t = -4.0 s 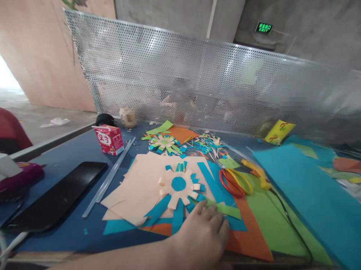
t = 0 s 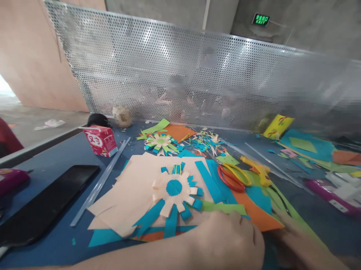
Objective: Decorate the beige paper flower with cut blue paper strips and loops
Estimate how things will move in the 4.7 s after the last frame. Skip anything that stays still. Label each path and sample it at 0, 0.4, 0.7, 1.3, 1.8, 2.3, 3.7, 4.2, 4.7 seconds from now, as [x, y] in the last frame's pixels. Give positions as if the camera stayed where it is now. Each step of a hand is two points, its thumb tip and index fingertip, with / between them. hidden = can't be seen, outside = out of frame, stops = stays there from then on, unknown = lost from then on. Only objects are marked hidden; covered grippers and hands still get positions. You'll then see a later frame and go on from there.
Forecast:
green paper strip: [223, 208] [223, 208] [219, 210] [215, 215] [203, 217] stops
left hand: [249, 235]/[248, 234] outside [230, 241]/[225, 233] [223, 234]/[221, 230] [217, 232]/[213, 234] [219, 232]/[222, 223] [203, 209]/[209, 204] [212, 205]/[215, 195] [168, 164]/[170, 158]
right hand: [268, 216]/[263, 206] [239, 202]/[238, 207] [232, 218]/[222, 205] [227, 215]/[207, 201] [224, 206]/[217, 195] [255, 231]/[242, 219] unknown

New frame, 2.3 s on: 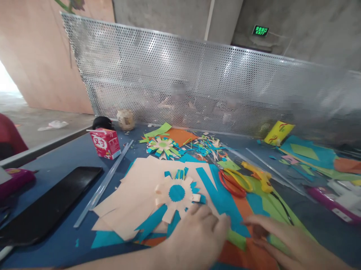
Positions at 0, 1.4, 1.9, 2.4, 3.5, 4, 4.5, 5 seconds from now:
beige paper flower with blue ribbons: [177, 194] [177, 194] [177, 194] [177, 194] [179, 182] [190, 175] [233, 169] [235, 175]
left hand: [221, 239]/[224, 229] [205, 215]/[211, 210] [214, 211]/[217, 200] [171, 168]/[173, 162] [168, 150]/[173, 151] [164, 155]/[172, 155] [166, 177]/[175, 164] [178, 190]/[192, 180]

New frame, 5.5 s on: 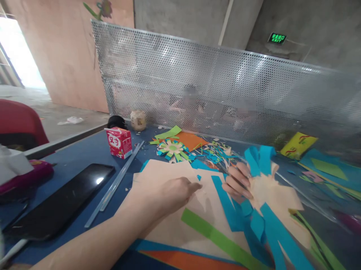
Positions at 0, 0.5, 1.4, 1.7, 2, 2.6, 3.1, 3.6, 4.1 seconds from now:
beige paper flower with blue ribbons: [269, 197] [202, 181] [197, 184] [197, 184] [197, 185] [197, 183] [197, 184] [196, 175] [195, 173]
left hand: [189, 193]/[201, 186] [180, 154]/[188, 155] [191, 166]/[185, 170] [190, 169]/[186, 171] [191, 172]/[184, 172] [190, 166]/[186, 158] [183, 157]/[184, 157] [189, 168]/[188, 167] [188, 168]/[187, 167]
right hand: [259, 162]/[244, 179] [212, 173]/[212, 173] [207, 176]/[205, 175] [207, 175]/[206, 177] [207, 175]/[205, 174] [206, 175]/[204, 173] [206, 174]/[204, 174] [212, 171]/[211, 169] [210, 172]/[207, 170]

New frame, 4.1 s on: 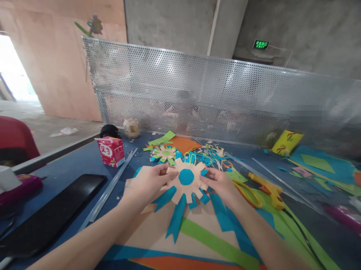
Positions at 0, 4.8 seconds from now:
blue paper strip: [222, 211] [213, 185]
right hand: [199, 175]/[198, 173] [213, 164]/[212, 160]

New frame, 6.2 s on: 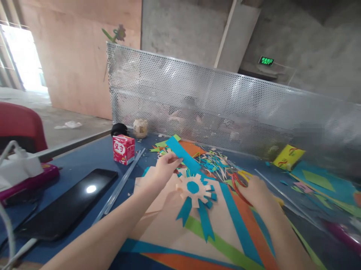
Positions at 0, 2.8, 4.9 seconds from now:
blue paper strip: [183, 155] [182, 145] [186, 151]
scissors with red and yellow handles: [239, 184] hidden [215, 189]
left hand: [184, 159]/[181, 161] [185, 152]/[182, 152] [191, 159]/[186, 161]

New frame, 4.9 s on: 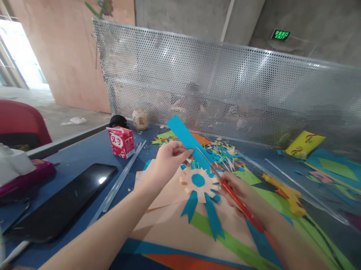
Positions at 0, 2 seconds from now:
blue paper strip: [189, 141] [198, 154]

